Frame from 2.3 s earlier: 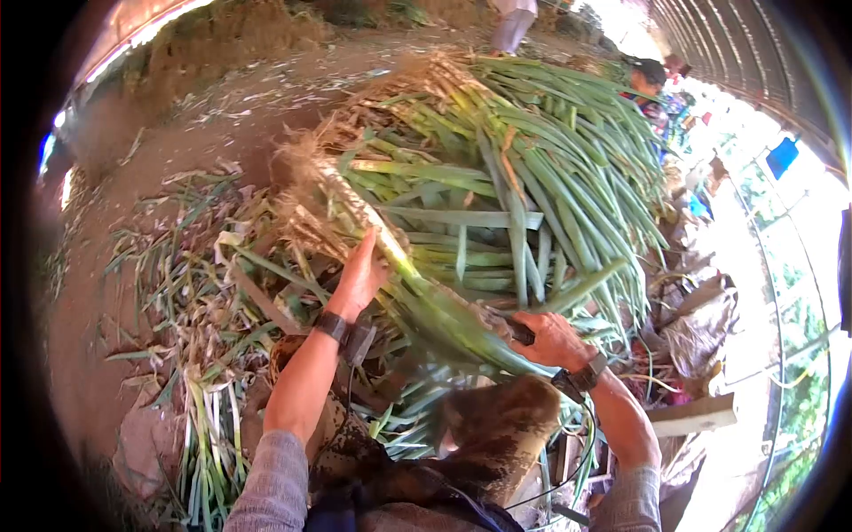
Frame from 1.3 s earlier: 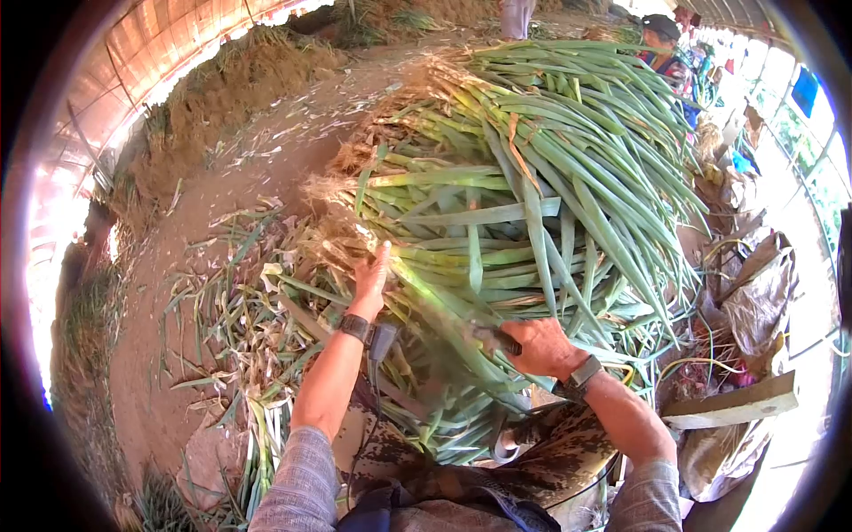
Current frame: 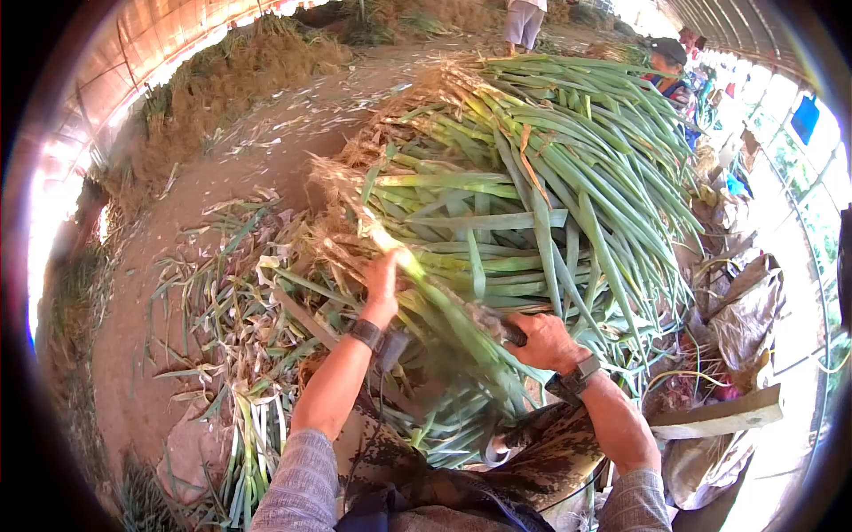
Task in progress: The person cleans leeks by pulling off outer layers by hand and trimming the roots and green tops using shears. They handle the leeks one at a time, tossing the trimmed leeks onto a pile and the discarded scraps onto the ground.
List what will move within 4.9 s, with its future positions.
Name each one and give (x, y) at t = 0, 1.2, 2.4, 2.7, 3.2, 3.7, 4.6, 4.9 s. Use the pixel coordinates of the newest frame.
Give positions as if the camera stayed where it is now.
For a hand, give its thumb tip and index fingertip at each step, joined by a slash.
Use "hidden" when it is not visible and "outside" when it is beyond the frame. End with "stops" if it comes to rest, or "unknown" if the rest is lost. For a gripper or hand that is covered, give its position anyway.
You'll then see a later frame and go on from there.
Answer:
dark-handled shears: (498, 326) (478, 299) (447, 283) (439, 284) (451, 318) (443, 297) (430, 296) (436, 297)
thick leek: (437, 295) (452, 305) (422, 302) (418, 300) (395, 317) (414, 315) (402, 327) (407, 322)
left hand: (399, 246)/(400, 251) (439, 272)/(444, 272) (398, 253)/(399, 245) (402, 260)/(406, 256) (343, 240)/(354, 239) (357, 237)/(376, 238) (331, 242)/(359, 246) (327, 233)/(358, 227)
right hand: (507, 343)/(510, 320) (491, 314)/(496, 296) (457, 302)/(463, 282) (448, 293)/(453, 271) (463, 334)/(456, 312) (452, 313)/(456, 293) (436, 311)/(434, 285) (445, 311)/(443, 290)

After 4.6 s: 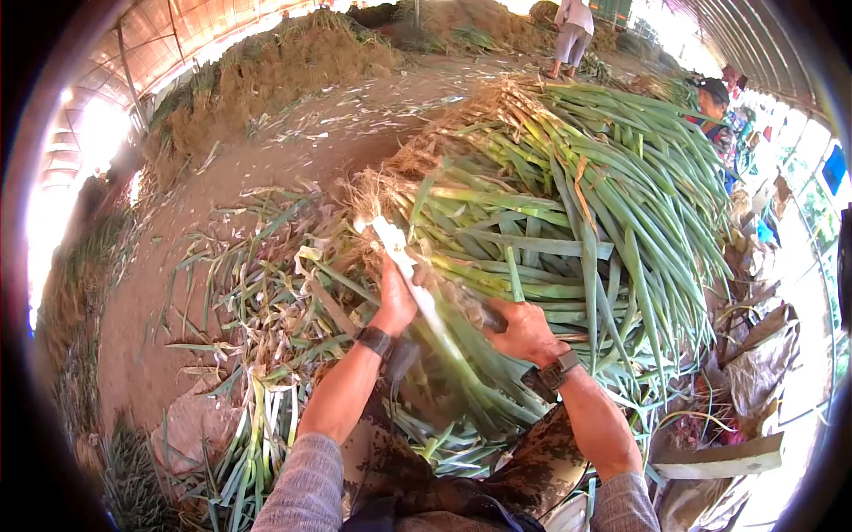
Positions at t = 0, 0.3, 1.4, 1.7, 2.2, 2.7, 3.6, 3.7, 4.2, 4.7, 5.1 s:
dark-handled shears: (479, 311) (484, 313) (460, 309) (477, 322) (520, 364) (523, 385) (526, 384) (521, 376) (491, 355) (490, 351) (503, 366)
thick leek: (445, 338) (452, 334) (434, 327) (438, 338) (447, 340) (439, 340) (441, 345) (438, 348) (428, 353) stops
left hand: (385, 245)/(413, 253) (384, 236)/(415, 235) (354, 234)/(373, 226) (389, 247)/(392, 246) (399, 249)/(402, 258) (387, 245)/(391, 249) (392, 266)/(387, 267) (377, 267)/(352, 264) (414, 306)/(402, 314) (426, 316)/(408, 315) (417, 331)/(411, 329)
right hand: (484, 326)/(484, 302) (491, 328)/(491, 307) (465, 324)/(467, 300) (485, 337)/(485, 313) (530, 387)/(525, 363) (544, 393)/(543, 382) (539, 394)/(537, 373) (534, 389)/(534, 367) (501, 365)/(504, 348) (502, 363)/(502, 343) (514, 378)/(510, 358)

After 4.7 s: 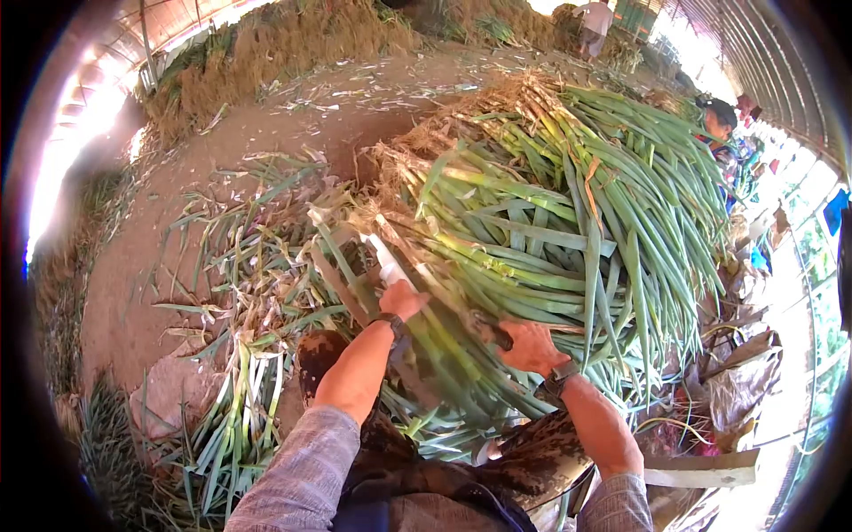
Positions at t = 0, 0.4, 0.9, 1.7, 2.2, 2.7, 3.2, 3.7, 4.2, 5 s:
dark-handled shears: (489, 332) (501, 349) (486, 338) (478, 321) (497, 338) (476, 355) (485, 343) (476, 348) (495, 329) (502, 329)
thick leek: (426, 335) (427, 333) (428, 342) (416, 345) (163, 259) (192, 315) (227, 365) stops
outer leek leaf with pale sheath: hidden hidden hidden hidden (388, 342) (388, 342) (405, 319) (384, 325) (269, 174) hidden
left hand: (426, 293)/(407, 290) (416, 307)/(410, 305) (351, 245)/(402, 264) (331, 250)/(369, 261) (104, 129)/(119, 142) (323, 281)/(317, 294) (400, 284)/(392, 293) (380, 297)/(381, 297) (271, 125)/(261, 123) (410, 266)/(416, 266)
right hand: (499, 345)/(501, 327) (510, 361)/(508, 342) (497, 351)/(497, 324) (491, 337)/(492, 315) (508, 351)/(509, 328) (490, 366)/(491, 353) (494, 357)/(498, 340) (485, 358)/(489, 346) (505, 338)/(507, 324) (509, 340)/(512, 322)

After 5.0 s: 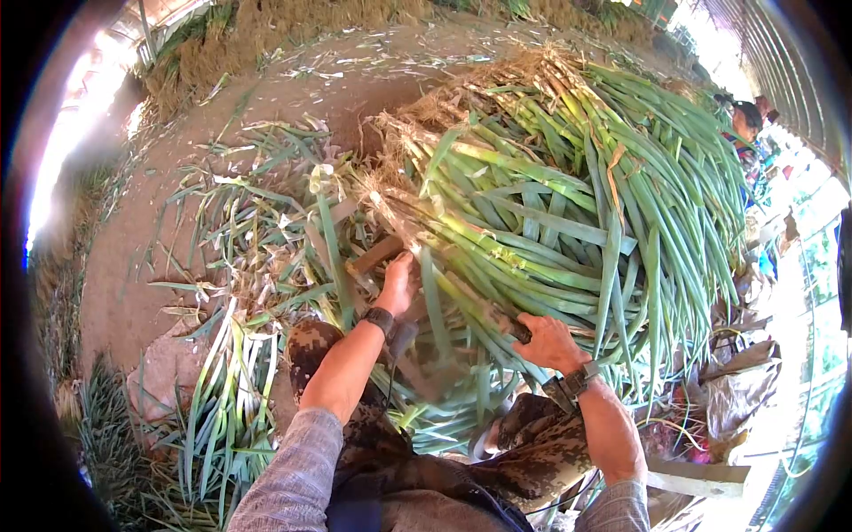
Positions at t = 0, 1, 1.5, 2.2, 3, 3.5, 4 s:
dark-handled shears: (509, 326) (513, 323) (535, 352) (501, 296) (475, 302) (481, 309) (517, 353)
slender leek: (442, 279) (450, 284) (453, 298) (464, 287) (457, 293) (460, 300) (414, 303)
left hand: (412, 249)/(419, 248) (415, 247)/(419, 240) (409, 246)/(417, 251) (429, 244)/(438, 240) (436, 265)/(438, 261) (440, 278)/(442, 273) (361, 223)/(370, 225)
right hand: (517, 338)/(520, 318) (518, 338)/(518, 311) (542, 366)/(546, 341) (503, 309)/(510, 285) (488, 317)/(490, 295) (491, 327)/(491, 299) (529, 365)/(521, 343)

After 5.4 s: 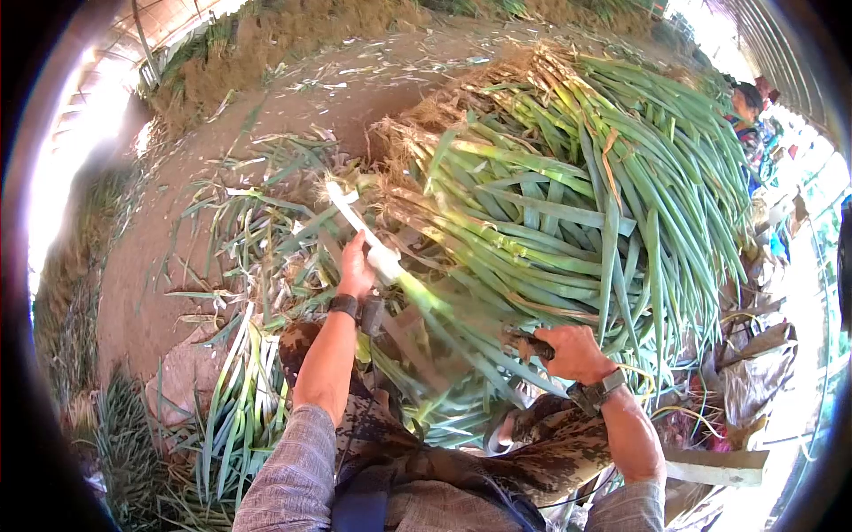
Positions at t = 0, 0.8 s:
dark-handled shears: (527, 344) (488, 299)
left hand: (359, 225)/(368, 228) (372, 228)/(408, 229)
right hand: (544, 350)/(541, 339) (501, 309)/(499, 282)

